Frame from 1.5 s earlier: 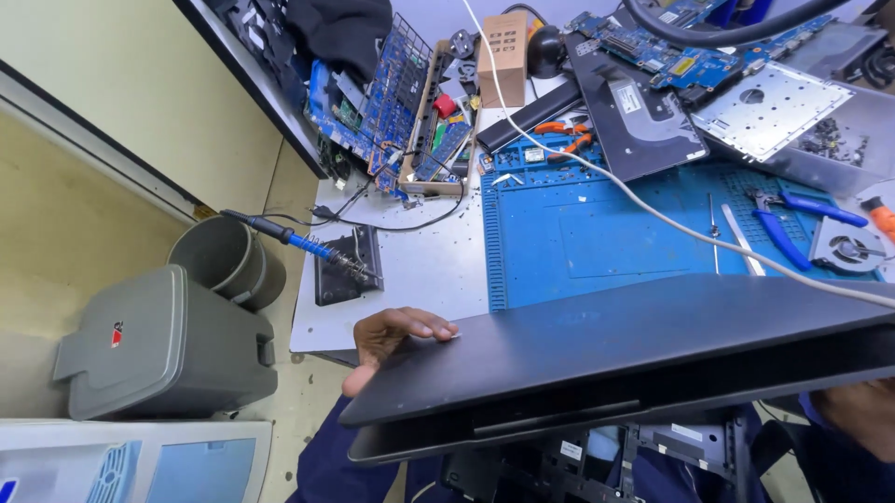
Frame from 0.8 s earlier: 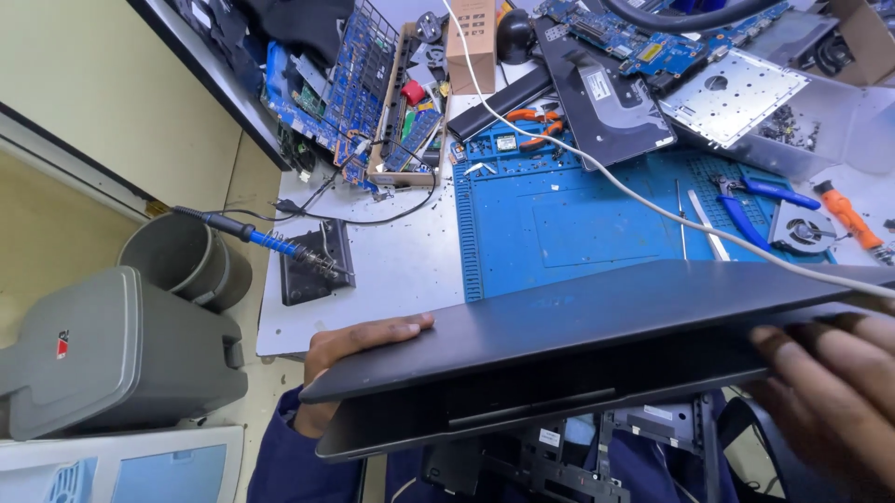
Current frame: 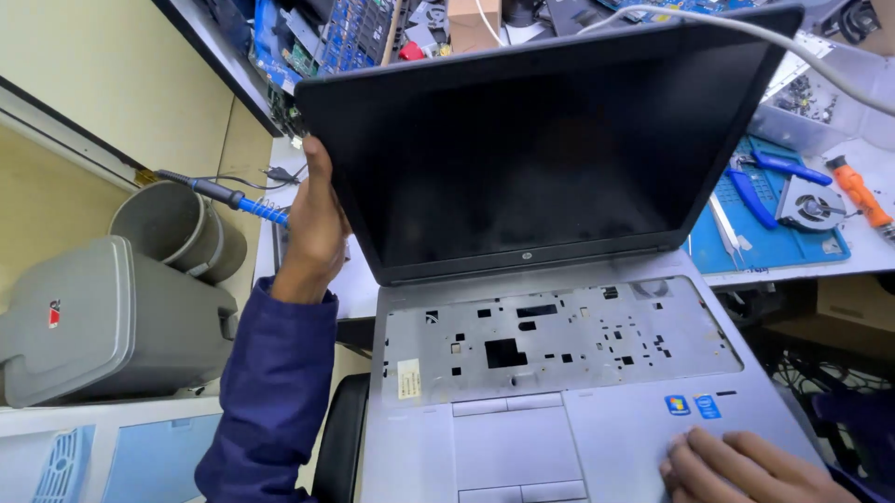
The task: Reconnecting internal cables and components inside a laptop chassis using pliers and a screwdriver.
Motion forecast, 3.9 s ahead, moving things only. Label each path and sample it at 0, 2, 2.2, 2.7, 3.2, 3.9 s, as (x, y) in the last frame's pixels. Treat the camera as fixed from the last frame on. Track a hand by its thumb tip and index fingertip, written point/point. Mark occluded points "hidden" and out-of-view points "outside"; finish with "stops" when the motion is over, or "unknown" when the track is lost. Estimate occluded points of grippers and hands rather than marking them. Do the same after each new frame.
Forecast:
black stand with blue soldering iron: (282, 235) (303, 225) (304, 214) stops
left hand: (309, 147)/(329, 210) (283, 258)/(272, 252) (271, 238)/(268, 232) (326, 269)/(327, 263) (397, 293)/(376, 257) (388, 295)/(375, 261)

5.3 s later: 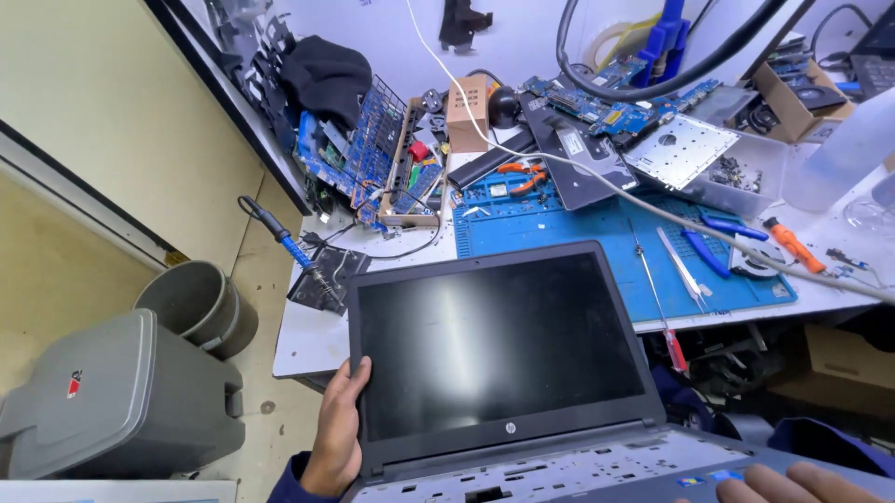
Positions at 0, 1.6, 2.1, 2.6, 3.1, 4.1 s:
grey HP laptop: (510, 405) (504, 294) (502, 298) (519, 292) (527, 311) (531, 319)
left hand: (366, 360)/(346, 362) (405, 398)/(426, 406) (424, 423)/(424, 401) (413, 412)/(404, 388) (413, 413)/(393, 367) (410, 406)/(389, 359)

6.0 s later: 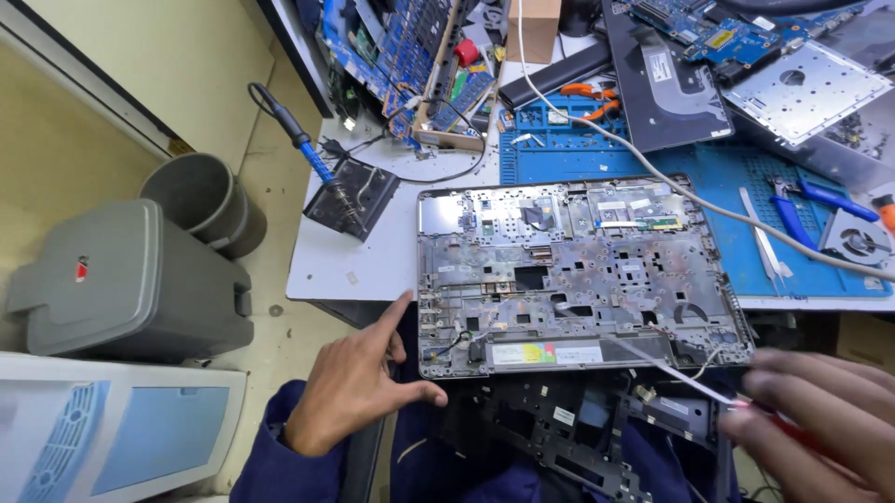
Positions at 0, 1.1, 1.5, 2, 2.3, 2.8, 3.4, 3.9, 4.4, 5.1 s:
red-handled screwdriver: (734, 405) (474, 100) (470, 114) (471, 121) (468, 120) (465, 123) (440, 149) (455, 134) (460, 137) (467, 137)
left hand: (452, 398)/(411, 282) (485, 229)/(490, 215) (479, 229)/(488, 219) (475, 229)/(487, 218) (475, 228)/(487, 215) (475, 227)/(489, 216) (472, 187)/(490, 181) (471, 177)/(489, 162) (486, 189)/(482, 176) (485, 196)/(488, 182)
right hand: (726, 476)/(718, 415) (494, 115)/(499, 55) (483, 123)/(490, 66) (476, 134)/(493, 70) (470, 135)/(488, 72) (461, 131)/(476, 93) (445, 147)/(408, 123) (458, 114)/(438, 101) (463, 111)/(435, 82) (463, 146)/(457, 93)

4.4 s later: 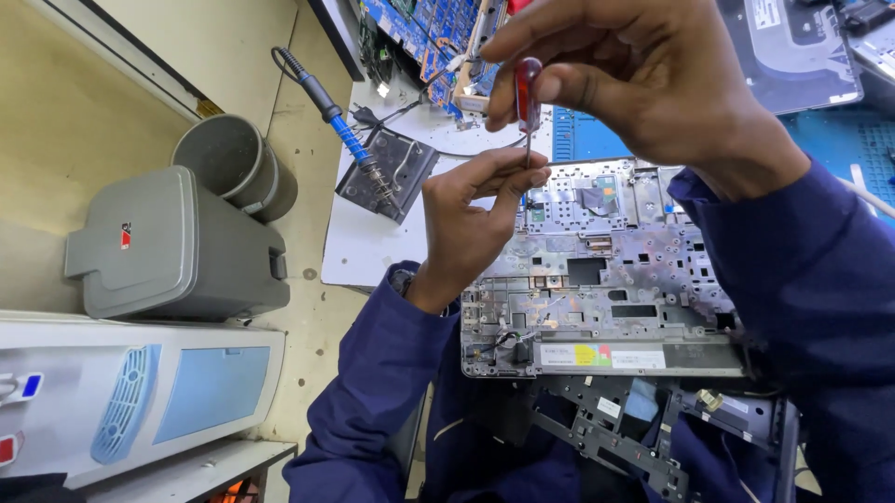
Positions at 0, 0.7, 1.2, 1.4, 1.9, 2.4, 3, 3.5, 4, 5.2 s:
red-handled screwdriver: (529, 129) (539, 127) (535, 129) (538, 117) (536, 131) (558, 136) (703, 63) (727, 76) (716, 99) (740, 94)
left hand: (543, 175)/(539, 160) (541, 181)/(546, 166) (552, 184)/(537, 166) (533, 176)/(542, 151) (544, 180)/(549, 157) (548, 187)/(546, 165) (566, 215)/(556, 182) (560, 198)/(570, 188) (596, 219)/(602, 185) (641, 209)/(637, 216)
right hand: (533, 92)/(496, 52) (528, 135)/(522, 64) (511, 124)/(524, 70) (558, 81)/(511, 34) (544, 121)/(515, 49) (544, 162)/(535, 143) (636, 90)/(652, 81) (671, 113)/(719, 71) (660, 134)/(731, 52) (712, 114)/outside

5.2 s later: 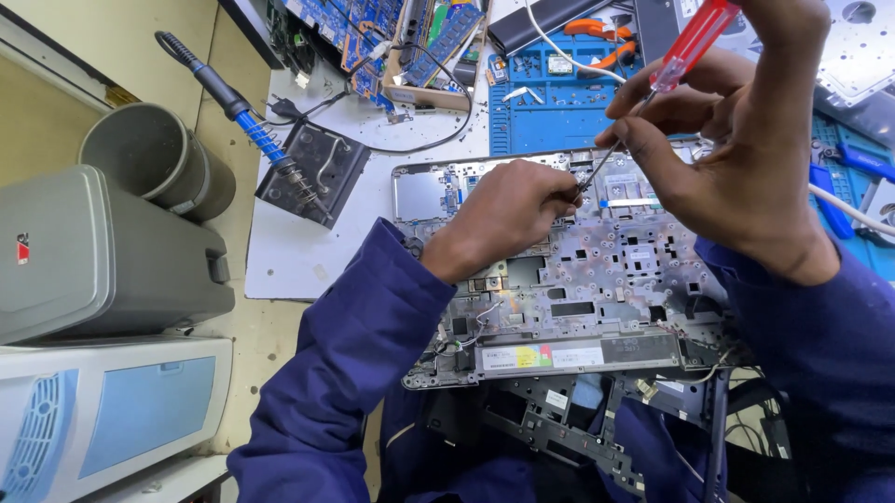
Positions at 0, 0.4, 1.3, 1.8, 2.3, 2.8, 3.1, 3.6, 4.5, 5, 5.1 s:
red-handled screwdriver: (650, 95) (650, 106) (659, 123) (659, 105) (655, 111) (672, 105) (657, 112) (668, 115) (661, 131) (766, 86) (786, 86)
left hand: (573, 206)/(570, 213) (570, 206)/(568, 217) (633, 141)/(661, 140) (634, 143)/(648, 138) (634, 151)/(643, 143) (654, 158)/(627, 155) (634, 157)/(642, 153) (662, 184)/(618, 163) (638, 174)/(625, 164) (578, 226)/(578, 187) (567, 212)/(567, 196)
right hand: (627, 114)/outside (619, 93)/(705, 5) (664, 130)/(699, 5) (683, 93)/outside (674, 106)/(723, 14) (645, 114)/outside (670, 112)/outside (652, 113)/(721, 21) (622, 142)/(653, 36) (698, 93)/(771, 63) (725, 86)/outside

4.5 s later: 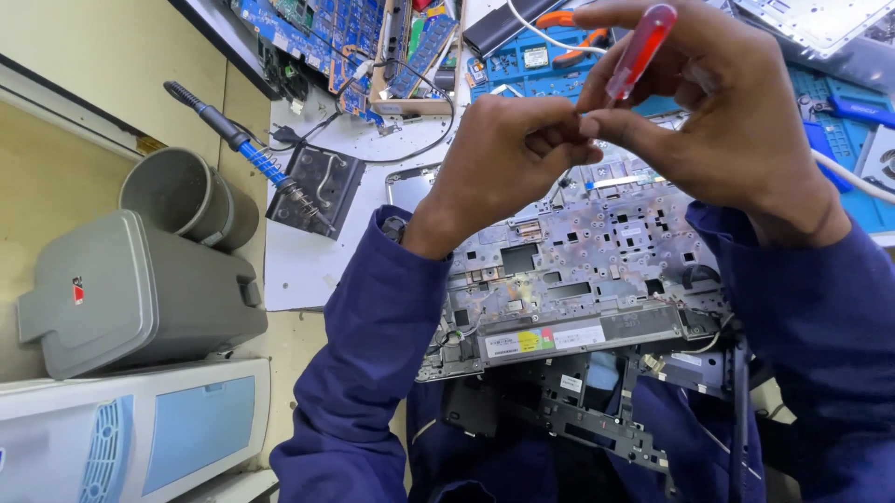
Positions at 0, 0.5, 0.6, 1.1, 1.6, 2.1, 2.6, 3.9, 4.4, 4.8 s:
red-handled screwdriver: (608, 106) (687, 51) (703, 48) (707, 42) (683, 58) (669, 61) (668, 62) (648, 83) stops
left hand: (599, 150)/(584, 142) (558, 208)/(553, 170) (549, 196)/(545, 181) (551, 138)/(564, 140) (569, 153)/(589, 133) (529, 183)/(550, 147) (547, 199)/(556, 202) (545, 173)/(554, 193) (544, 174)/(555, 188) (522, 157)/(566, 145)
right hand: (571, 121)/(578, 20) (628, 66)/(687, 29) (651, 56)/outside (647, 56)/outside (642, 68)/outside (663, 31)/(727, 7) (665, 30)/(673, 35) (648, 70)/(647, 67) (649, 73)/(652, 71) (642, 75)/(658, 52)

